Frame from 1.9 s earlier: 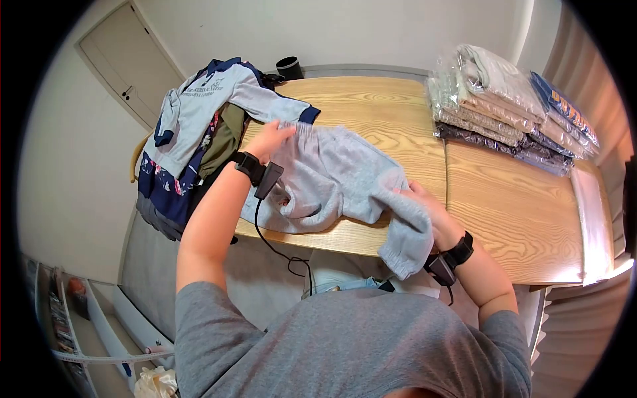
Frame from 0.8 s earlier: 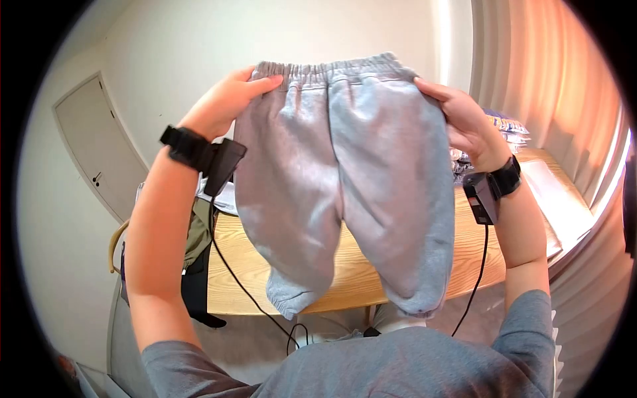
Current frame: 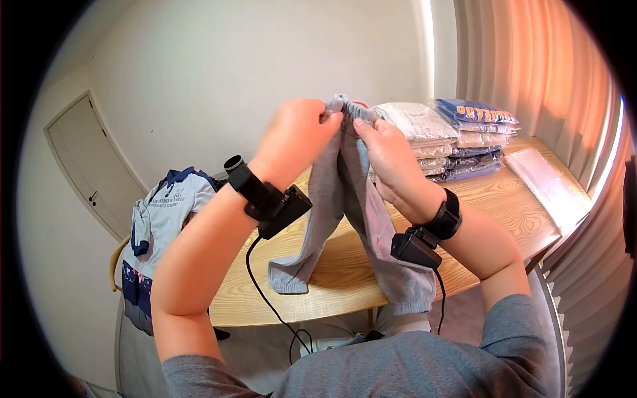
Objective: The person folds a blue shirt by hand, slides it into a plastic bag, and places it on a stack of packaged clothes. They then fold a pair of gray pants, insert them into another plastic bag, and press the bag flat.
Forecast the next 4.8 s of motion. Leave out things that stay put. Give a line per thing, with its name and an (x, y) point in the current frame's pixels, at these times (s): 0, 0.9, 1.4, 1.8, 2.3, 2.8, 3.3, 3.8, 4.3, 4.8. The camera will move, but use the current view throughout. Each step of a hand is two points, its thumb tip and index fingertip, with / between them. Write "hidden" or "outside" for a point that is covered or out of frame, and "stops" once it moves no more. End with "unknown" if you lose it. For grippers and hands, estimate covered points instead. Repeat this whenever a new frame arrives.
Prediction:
gray sweatpants with cartoon patches: (348, 189) (380, 191) (407, 153) (420, 135) (370, 176) (372, 259) (377, 258) (369, 256) (339, 259) (335, 260)
left hand: (337, 117)/(319, 125) (376, 123)/(367, 89) outside outside (244, 66)/(240, 80) (281, 256)/(283, 266) (293, 263)/(292, 274) (292, 261)/(294, 274) (289, 263)/(293, 275) (299, 260)/(295, 273)
right hand: (357, 120)/(347, 126) (403, 123)/(383, 100) (443, 239)/(453, 207) (426, 225)/(455, 204) (479, 215)/(477, 207) (463, 238)/(462, 240) (469, 229)/(467, 232) (449, 207)/(450, 204) (307, 275)/(304, 267) (359, 276)/(362, 253)

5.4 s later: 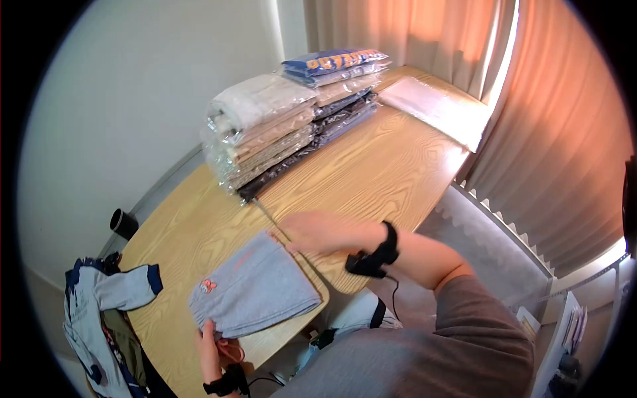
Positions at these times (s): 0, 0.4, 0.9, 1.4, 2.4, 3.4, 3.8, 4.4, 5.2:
gray sweatpants with cartoon patches: (257, 287) (251, 290) (248, 293) (249, 295) (190, 363) outside (190, 382) (340, 232) (282, 284)
clear plastic bag: hidden (433, 105) (433, 106) (431, 105) (192, 275) (166, 347) (166, 347) (203, 282) (199, 282)
left hand: (207, 318)/(211, 324) (202, 318)/(211, 324) (200, 321)/(217, 337) (203, 320)/(214, 330) outside/(179, 395) outside (158, 382)/(127, 351) (252, 341)/(244, 321) (222, 332)/(213, 307)
right hand: (288, 246)/(280, 226) (440, 123)/(441, 125) (453, 124)/(451, 127) (445, 106)/(442, 109) (185, 322)/(191, 325) (184, 387)/(134, 329) (228, 386)/(174, 337) (375, 187)/(352, 188) (287, 233)/(274, 247)

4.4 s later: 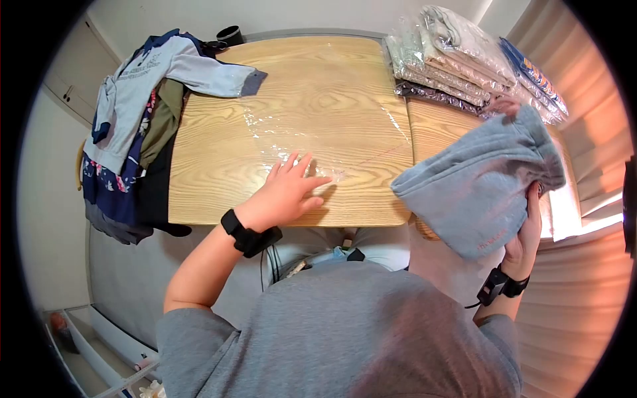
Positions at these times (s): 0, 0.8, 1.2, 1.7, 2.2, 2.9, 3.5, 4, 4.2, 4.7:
gray sweatpants with cartoon patches: (480, 184) (410, 175) (365, 198) (351, 183) (346, 193) (344, 156) (328, 132) (314, 127) (288, 122) (251, 123)
clear plastic bag: (320, 114) (313, 112) (317, 105) (322, 93) (318, 97) (314, 115) (310, 128) (307, 128) (293, 127) (275, 135)
left hand: (317, 200)/(328, 176) (292, 169)/(310, 141) (301, 152)/(308, 120) (290, 171)/(311, 133) (290, 165)/(309, 127) (284, 178)/(300, 148) (290, 188)/(282, 199) (298, 187)/(289, 199) (298, 192)/(287, 206) (280, 212)/(271, 224)
right hand: (533, 181)/(515, 165) (456, 143)/(434, 143) (384, 157)/(367, 165) (367, 134)/(351, 143) (353, 152)/(342, 159) (365, 124)/(351, 128) (346, 119)/(337, 116) (327, 134)/(325, 132) (295, 133)/(293, 126) (264, 109)/(260, 109)

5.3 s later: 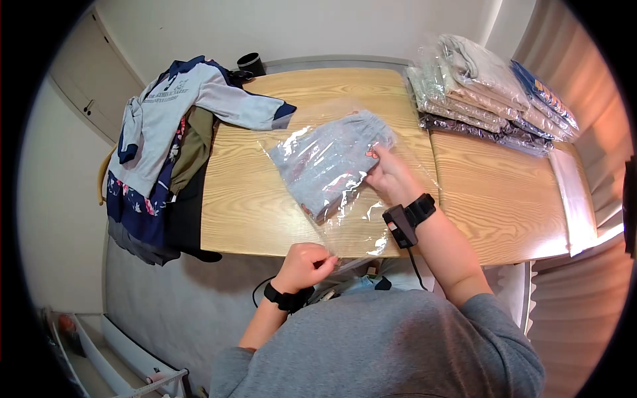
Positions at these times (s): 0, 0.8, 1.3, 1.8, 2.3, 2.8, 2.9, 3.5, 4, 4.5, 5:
gray sweatpants with cartoon patches: (328, 162) (328, 138) (321, 135) (320, 140) (319, 137) (319, 136) (318, 135) (317, 130) (314, 132) stops
clear plastic bag: (343, 189) (347, 177) (345, 176) (348, 175) (341, 169) (344, 169) (342, 169) (344, 168) (341, 169) stops
left hand: (333, 256)/(318, 263) (336, 256)/(318, 262) (332, 259)/(321, 264) (343, 259)/(333, 264) (341, 260)/(331, 264) (344, 259)/(331, 264) (345, 257)/(334, 262) (340, 255)/(332, 259) stops
right hand: (371, 140)/(366, 141) (362, 122)/(350, 123) (318, 144)/(313, 148) (337, 121)/(345, 106) (329, 120)/(342, 100) (339, 129)/(341, 112) (336, 126)/(339, 109) (295, 180)/(285, 155) (292, 149)/(285, 131) (279, 155)/(277, 134) (283, 148)/(286, 117)

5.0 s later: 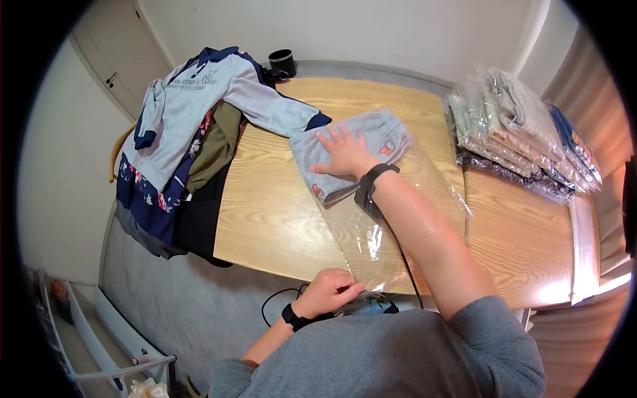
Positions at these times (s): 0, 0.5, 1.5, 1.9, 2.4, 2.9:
gray sweatpants with cartoon patches: (347, 151) (344, 153) (352, 167) (361, 189) stops
clear plastic bag: (373, 197) (370, 198) (358, 217) (370, 239) stops
left hand: (361, 285)/(350, 290) (359, 284)/(348, 289) (302, 205)/(300, 219) (306, 234)/(298, 246) (296, 257)/(319, 242) (302, 245)/(312, 241)
right hand: (315, 165)/(322, 131) (347, 141)/(365, 116) (410, 174)/(415, 185) (433, 214)/(435, 216) (441, 234)/(417, 219) (444, 230)/(423, 211)

